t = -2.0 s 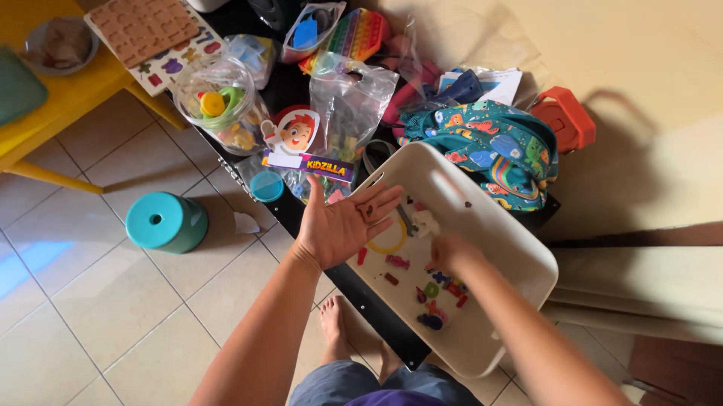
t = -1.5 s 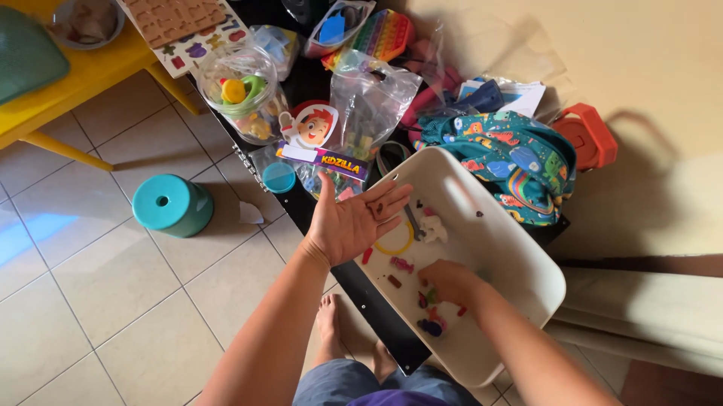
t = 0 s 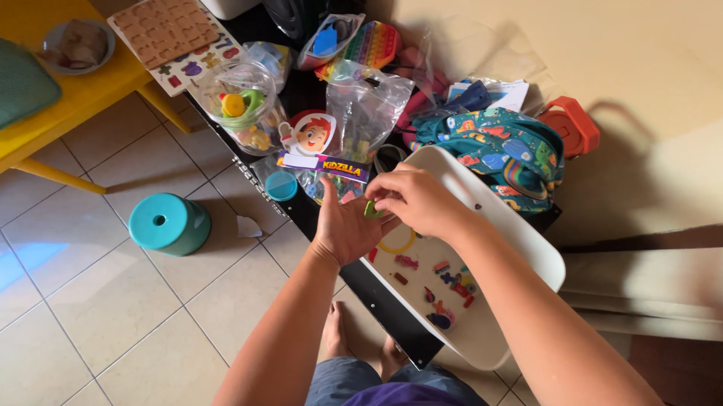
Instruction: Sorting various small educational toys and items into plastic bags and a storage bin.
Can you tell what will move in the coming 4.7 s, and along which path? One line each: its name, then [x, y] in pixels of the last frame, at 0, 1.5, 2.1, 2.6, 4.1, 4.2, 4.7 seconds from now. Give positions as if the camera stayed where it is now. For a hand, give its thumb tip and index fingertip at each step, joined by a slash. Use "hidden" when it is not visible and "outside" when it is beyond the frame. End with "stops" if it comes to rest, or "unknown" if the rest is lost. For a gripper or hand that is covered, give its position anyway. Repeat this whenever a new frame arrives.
dark blue plus piece: [447, 277] [447, 277] [447, 277] [437, 267] [347, 227] stops
right hand: [377, 205]/[370, 197] [455, 268]/[452, 259] [447, 292]/[454, 278] [435, 280]/[442, 272] [436, 323]/[444, 303] [436, 326]/[444, 306] [444, 333]/[442, 317]

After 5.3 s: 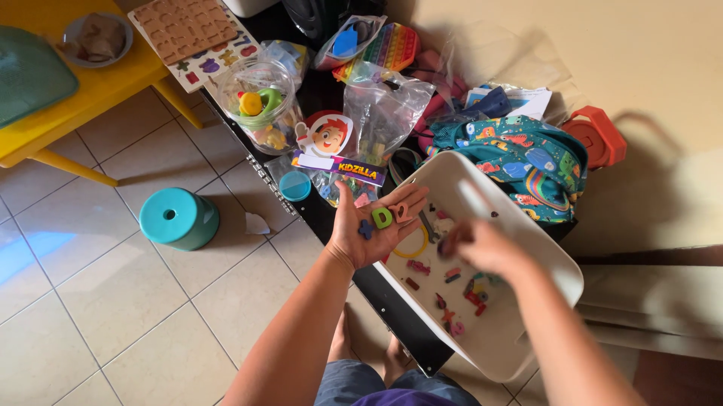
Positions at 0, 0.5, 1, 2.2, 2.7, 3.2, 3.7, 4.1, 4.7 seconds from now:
blue number 6: [445, 247] [419, 207] [422, 207] [422, 207] [418, 201] [415, 199] [416, 200] [418, 203] [421, 205]
red letter piece: [472, 298] [472, 298] [472, 298] [464, 257] [424, 228] [385, 240] [388, 239] stops
right hand: [447, 251]/[448, 245] [421, 208]/[427, 203] [481, 291]/[489, 285] [460, 247]/[454, 251] [430, 233]/[421, 234] [392, 240]/[388, 236] [397, 232]/[397, 240] [484, 262]/[488, 260] [491, 273]/[491, 273]

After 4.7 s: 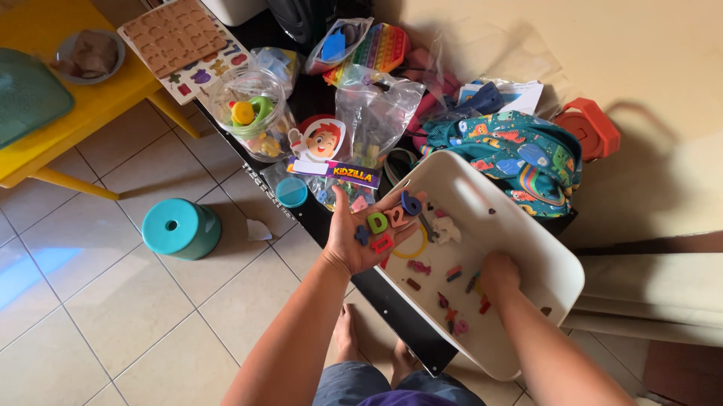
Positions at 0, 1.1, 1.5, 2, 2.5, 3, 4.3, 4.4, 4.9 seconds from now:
dark blue plus piece: [361, 235] [364, 230] [366, 228] [368, 226] stops
light teal plus piece: hidden [362, 211] [344, 248] [352, 242] [361, 237] stops
left hand: [330, 182]/[411, 188] [354, 181]/[403, 193] [335, 178]/[414, 186] stops
right hand: [490, 267]/[490, 267] [367, 225]/[361, 190] [357, 261]/[350, 236] [364, 255]/[354, 237] [389, 228]/[386, 205] [468, 271]/[462, 261] [462, 269]/[464, 264] [466, 264]/[469, 260] [488, 280]/[488, 275]

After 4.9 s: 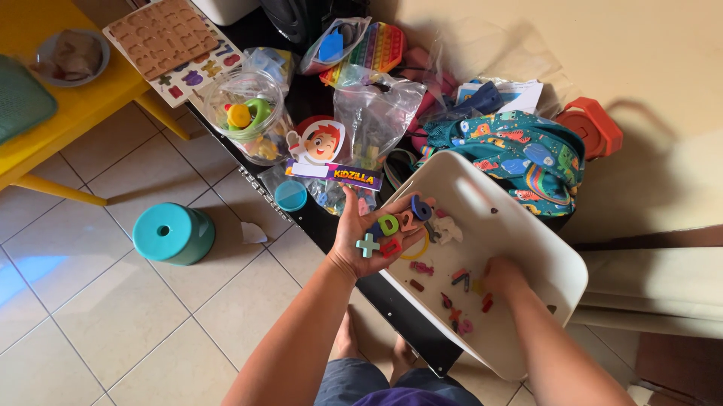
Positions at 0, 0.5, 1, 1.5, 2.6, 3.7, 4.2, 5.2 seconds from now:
yellow star piece: [480, 288] [479, 272] [477, 253] [475, 229] [378, 210] [371, 205] stops
small turquoise piece: hidden hidden hidden hidden [396, 206] [366, 215] stops
orange-red number 1: [487, 303] [487, 303] [487, 303] [487, 303] [487, 303] [487, 303] [487, 303] [481, 285]
left hand: [339, 183]/[422, 193] [341, 183]/[423, 193] [345, 183]/[426, 195] [376, 188]/[424, 194] [367, 193]/[405, 208] [380, 190]/[422, 191] stops
right hand: [488, 280]/[487, 275] [484, 292]/[488, 280] [489, 296]/[487, 285] [477, 225]/[482, 230] [402, 212]/[388, 203] [491, 245]/[488, 246] [473, 287]/[476, 283] [474, 278]/[477, 282]

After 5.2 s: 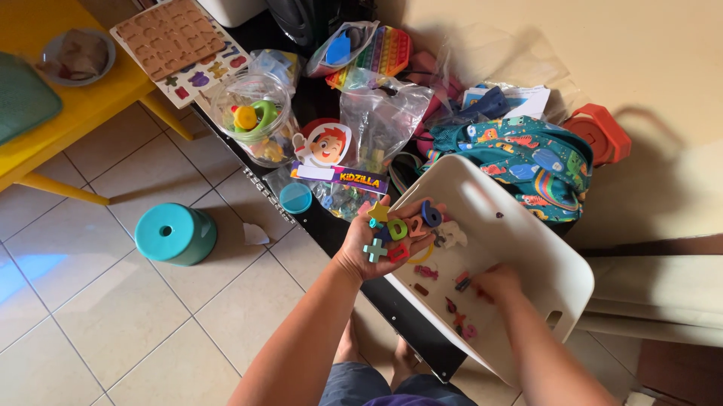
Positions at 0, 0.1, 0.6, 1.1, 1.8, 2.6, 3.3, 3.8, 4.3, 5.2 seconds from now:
pink bar piece: [462, 277] [462, 277] [462, 277] [462, 277] [462, 277] hidden hidden hidden [392, 235] [389, 235]
orange-red number 1: [483, 293] [483, 285] [480, 265] [479, 264] hidden hidden [466, 270] [410, 232] [404, 242] [409, 234]
left hand: [387, 196]/[431, 199] [386, 196]/[431, 198] [387, 195]/[433, 199] [387, 196]/[434, 199] [386, 194]/[432, 199] [393, 194]/[439, 201] [395, 196]/[438, 197] [389, 198]/[413, 214] [386, 198]/[417, 212] [387, 196]/[430, 198]
right hand: [475, 285]/[479, 289] [479, 277]/[481, 276] [473, 279]/[478, 284] [471, 275]/[480, 279] [476, 264]/[484, 267] [463, 279]/[471, 282] [458, 262]/[458, 262] [398, 243]/[401, 232] [409, 228]/[408, 213] [458, 320]/[464, 309]

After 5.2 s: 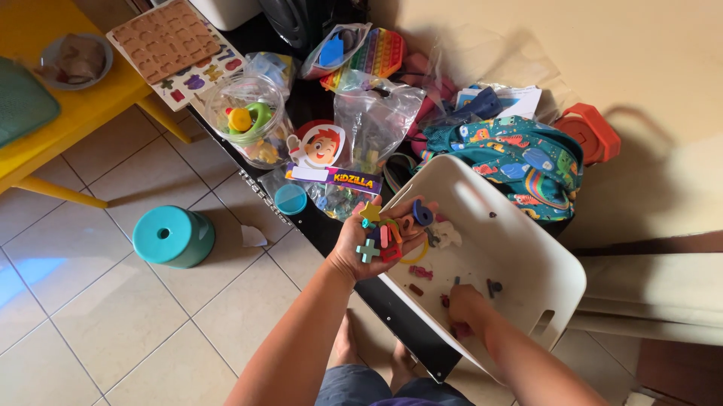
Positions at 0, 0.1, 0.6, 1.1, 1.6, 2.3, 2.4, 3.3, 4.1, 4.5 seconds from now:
light teal plus piece: [367, 250] [367, 250] [365, 251] [366, 253] [367, 254] [368, 254] [369, 254] [368, 255] [367, 256] [371, 266]
small turquoise piece: [366, 223] [366, 223] [364, 224] [365, 226] [367, 227] [367, 228] [368, 228] [368, 227] [365, 229] [361, 240]
pink number 2: [462, 329] [462, 329] [462, 329] [462, 329] [462, 329] hidden hidden [441, 215] [401, 225] [394, 230]
left hand: [378, 196]/[421, 198] [378, 196]/[421, 197] [376, 196]/[418, 197] [375, 198]/[409, 207] [378, 199]/[422, 203] [379, 198]/[425, 204] [379, 199]/[423, 204] [377, 199]/[421, 204] [380, 200]/[419, 197] [368, 206]/[406, 187]
right hand: [453, 320]/[459, 309] [452, 321]/[458, 315] [453, 244]/[464, 239] [404, 240]/[407, 221] [459, 287]/[465, 293] [464, 340]/[454, 316] [465, 339]/[456, 319] [445, 218]/[442, 220] [424, 224]/[426, 231] [456, 234]/[448, 237]

